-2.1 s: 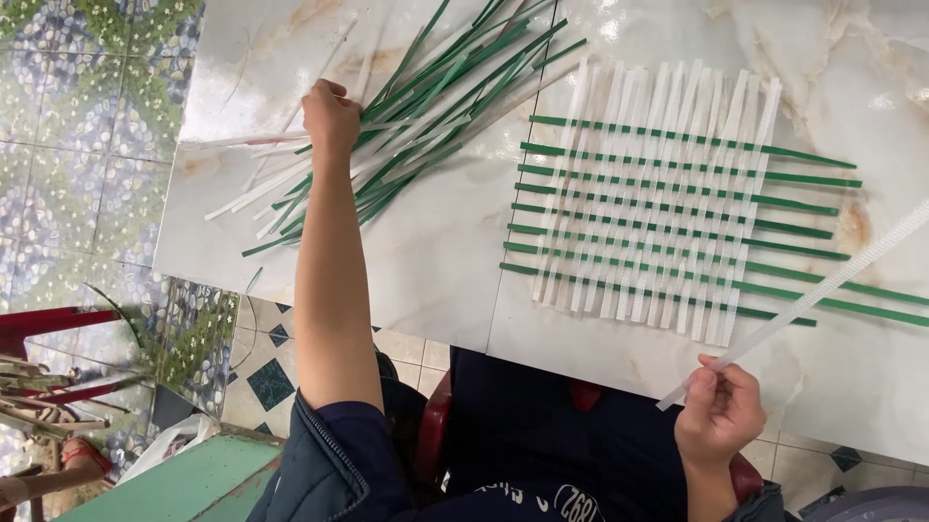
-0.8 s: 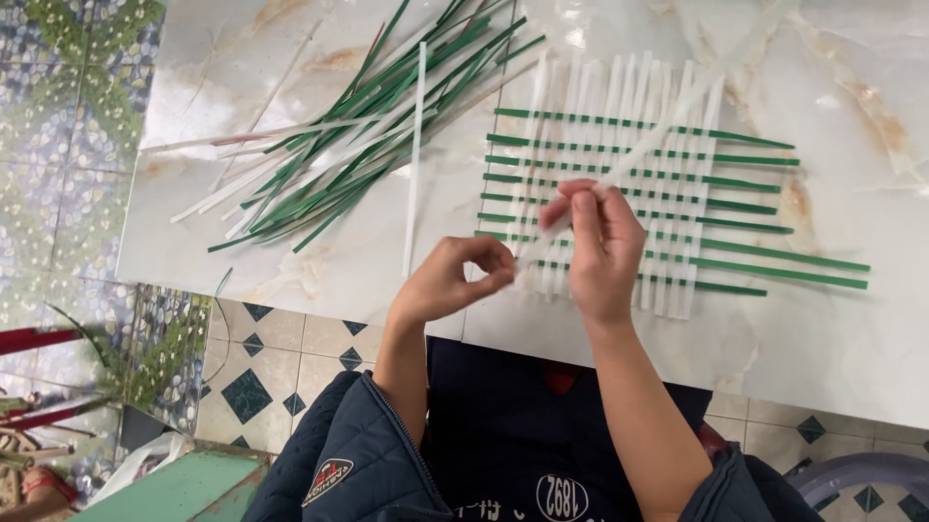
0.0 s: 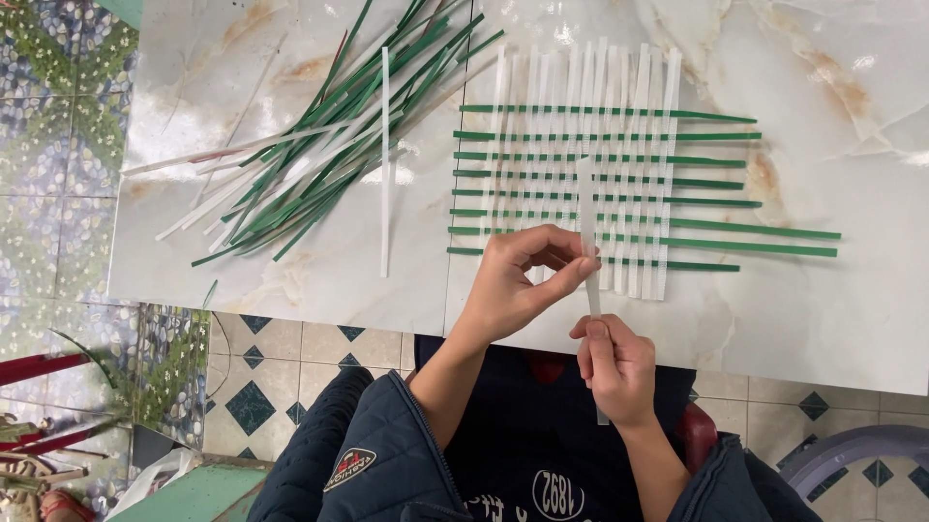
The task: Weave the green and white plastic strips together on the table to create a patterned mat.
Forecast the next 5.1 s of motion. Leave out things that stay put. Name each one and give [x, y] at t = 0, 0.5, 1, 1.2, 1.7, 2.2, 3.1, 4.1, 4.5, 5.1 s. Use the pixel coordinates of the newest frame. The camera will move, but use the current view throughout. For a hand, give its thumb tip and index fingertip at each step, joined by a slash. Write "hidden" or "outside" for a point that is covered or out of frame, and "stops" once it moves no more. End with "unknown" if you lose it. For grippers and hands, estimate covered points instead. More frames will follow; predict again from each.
white plastic strip: [592, 290] [569, 288] [620, 310] [676, 290] [747, 356] [745, 362] [750, 354] [746, 354] stops
left hand: [595, 267]/[593, 255] [555, 239]/[552, 243] [610, 282]/[587, 279] [625, 278]/[625, 278] [621, 276]/[624, 265] [634, 281]/[642, 255] [671, 274]/[686, 243] [677, 219]/[702, 195] [682, 214]/[704, 198] [672, 217]/[697, 205]
right hand: [597, 324]/[572, 342] [590, 359]/[566, 351] [638, 356]/[631, 345] [705, 353]/[693, 358] [777, 388]/[767, 407] [750, 366]/[744, 364] [753, 359]/[749, 352] [738, 364]/[746, 346] [748, 358]/[747, 342] [743, 361]/[739, 339]

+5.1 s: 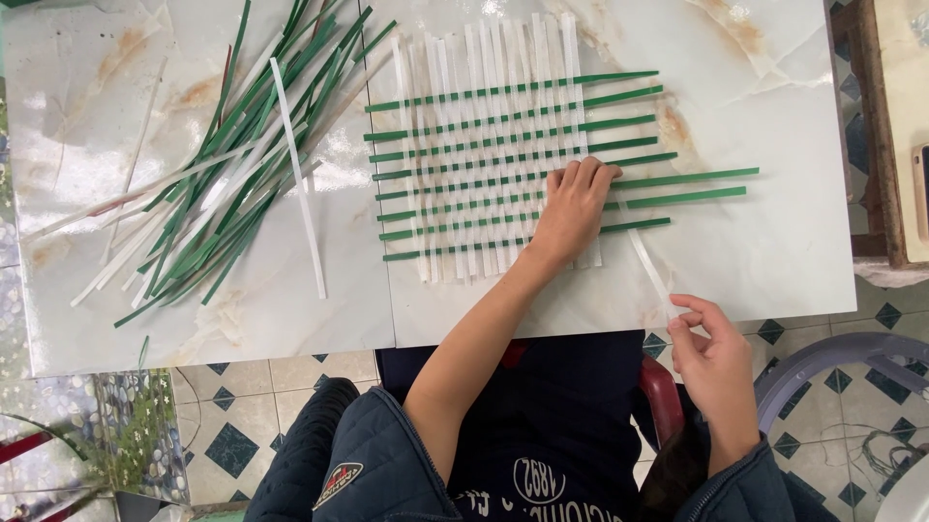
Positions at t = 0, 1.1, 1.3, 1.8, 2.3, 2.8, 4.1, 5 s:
white plastic strip: [676, 316] [639, 320] [643, 319] [643, 314] [637, 295] [634, 292] [621, 281] [623, 277]
left hand: [594, 190]/[614, 175] [597, 199]/[621, 166] [595, 202]/[624, 164] [597, 200]/[622, 160] [582, 191]/[611, 146] [582, 150]/[606, 116] [588, 148]/[604, 122] [584, 162]/[605, 115]
right hand: [681, 324]/[674, 302] [639, 318]/[641, 298] [642, 316]/[643, 298] [644, 311]/[642, 290] [635, 292]/[633, 273] [625, 297]/[632, 270] [621, 289]/[621, 264] [623, 294]/[622, 272]

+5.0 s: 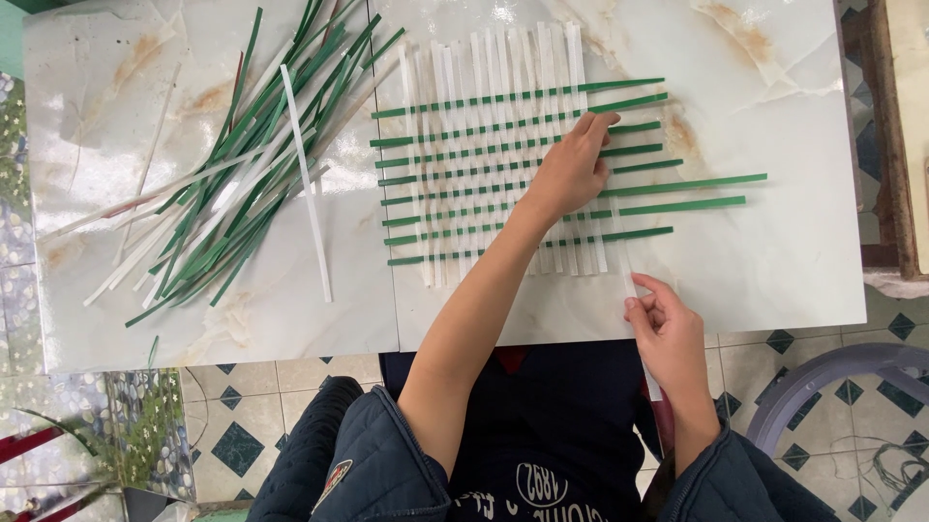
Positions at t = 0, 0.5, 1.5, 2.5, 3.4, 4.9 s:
white plastic strip: [633, 283] [633, 279] [627, 260] [623, 255] [621, 247] [624, 217]
left hand: [595, 167]/[616, 120] [605, 177]/[619, 126] [616, 181]/[617, 118] [595, 118]/[605, 94] [593, 119]/[605, 92] [609, 129]/[608, 74]
right hand: [632, 301]/[632, 278] [632, 298]/[632, 276] [631, 280]/[630, 260] [625, 286]/[628, 263] [625, 295]/[625, 270] [635, 290]/[641, 283]

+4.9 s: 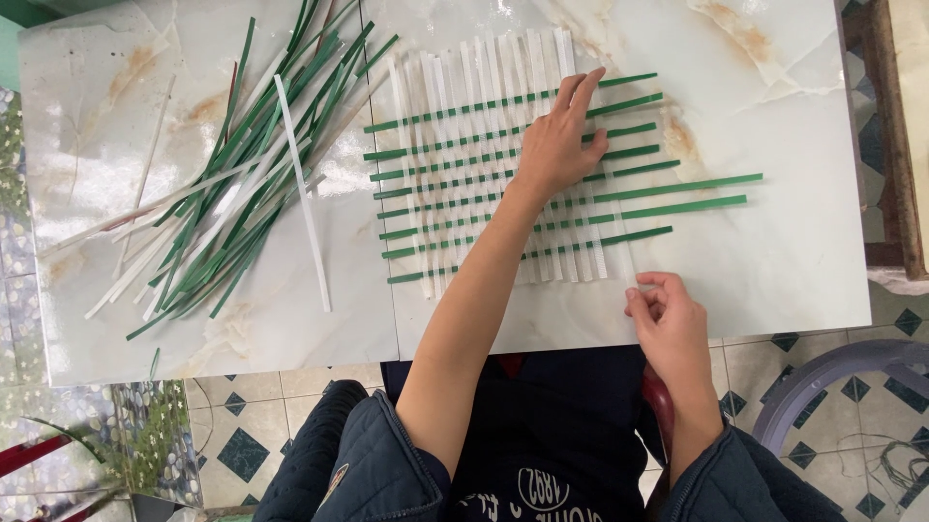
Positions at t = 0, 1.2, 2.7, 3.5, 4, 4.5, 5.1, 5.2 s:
white plastic strip: [618, 218] [610, 188] [608, 168] [609, 159] [609, 150] [606, 159] stops
left hand: [602, 129]/[600, 73] [518, 154]/[490, 110] [519, 152]/[500, 122] [592, 245]/[581, 178] [594, 242]/[580, 171] [596, 242]/[582, 173] [580, 227]/[544, 149] [574, 225]/[540, 149]
right hand: [631, 291]/[637, 284] [626, 282]/[634, 274] [627, 283]/[634, 273] [618, 283]/[628, 266] [616, 180]/[615, 175] [611, 194]/[608, 178] stops

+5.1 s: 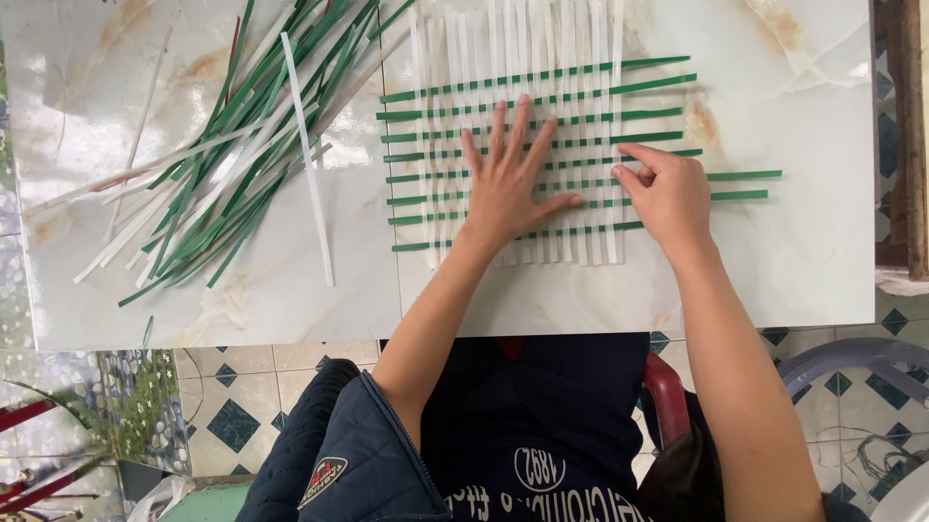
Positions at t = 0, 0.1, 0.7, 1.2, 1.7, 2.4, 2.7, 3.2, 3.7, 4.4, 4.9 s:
white plastic strip: [308, 158] [308, 158] [308, 158] [308, 158] [308, 158] [308, 158] [308, 158] [308, 158] [307, 125] [589, 143] [646, 124]
left hand: [588, 201]/[556, 118] [583, 199]/[552, 119] [582, 194]/[556, 120] [582, 194]/[553, 117] [533, 207]/[489, 121] [538, 189]/[495, 117] [536, 188]/[495, 117] [370, 127]/[349, 118] [314, 169]/[311, 170] [601, 173]/[602, 153] [610, 215]/[602, 154]
right hand: [620, 171]/[617, 151] [620, 172]/[617, 151] [622, 172]/[618, 155] [581, 172]/[593, 144] [543, 181]/[571, 125] [534, 172]/[567, 115] [533, 172]/[566, 116] [533, 170]/[563, 117] [526, 173]/[558, 121] [596, 217]/[580, 221] [647, 181]/[656, 169]

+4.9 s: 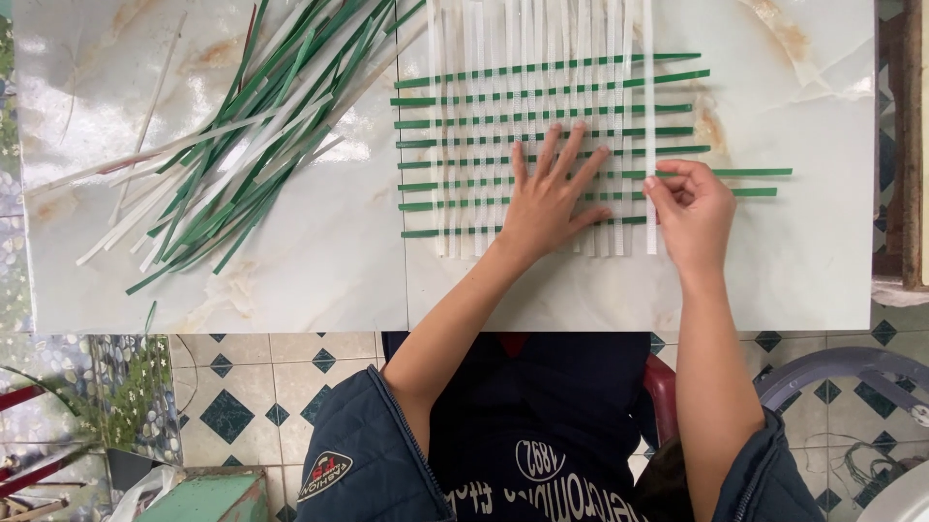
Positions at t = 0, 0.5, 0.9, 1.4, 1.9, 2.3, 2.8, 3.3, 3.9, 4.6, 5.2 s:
white plastic strip: [650, 123] [623, 116] [624, 115] [625, 114] [780, 152] [691, 125] [651, 125] [646, 123] [632, 124] [646, 119] [655, 215]
left hand: [611, 213]/[606, 152] [606, 196]/[586, 138] [622, 192]/[607, 126] [621, 173]/[600, 105] [618, 170]/[602, 105] [611, 165]/[593, 102] [609, 164]/[594, 104] [432, 128]/[414, 99] [408, 149]/[403, 114] [433, 139]/[412, 108] [659, 184]/[680, 183]
right hand: [648, 180]/[657, 169] [624, 177]/[631, 163] [623, 175]/[632, 163] [621, 159]/[631, 160] [712, 184]/[712, 194] [656, 145]/[653, 152] [632, 142]/[615, 138] [626, 145]/[614, 142] [618, 136]/[616, 126] [647, 122]/[617, 135] [660, 219]/[645, 241]

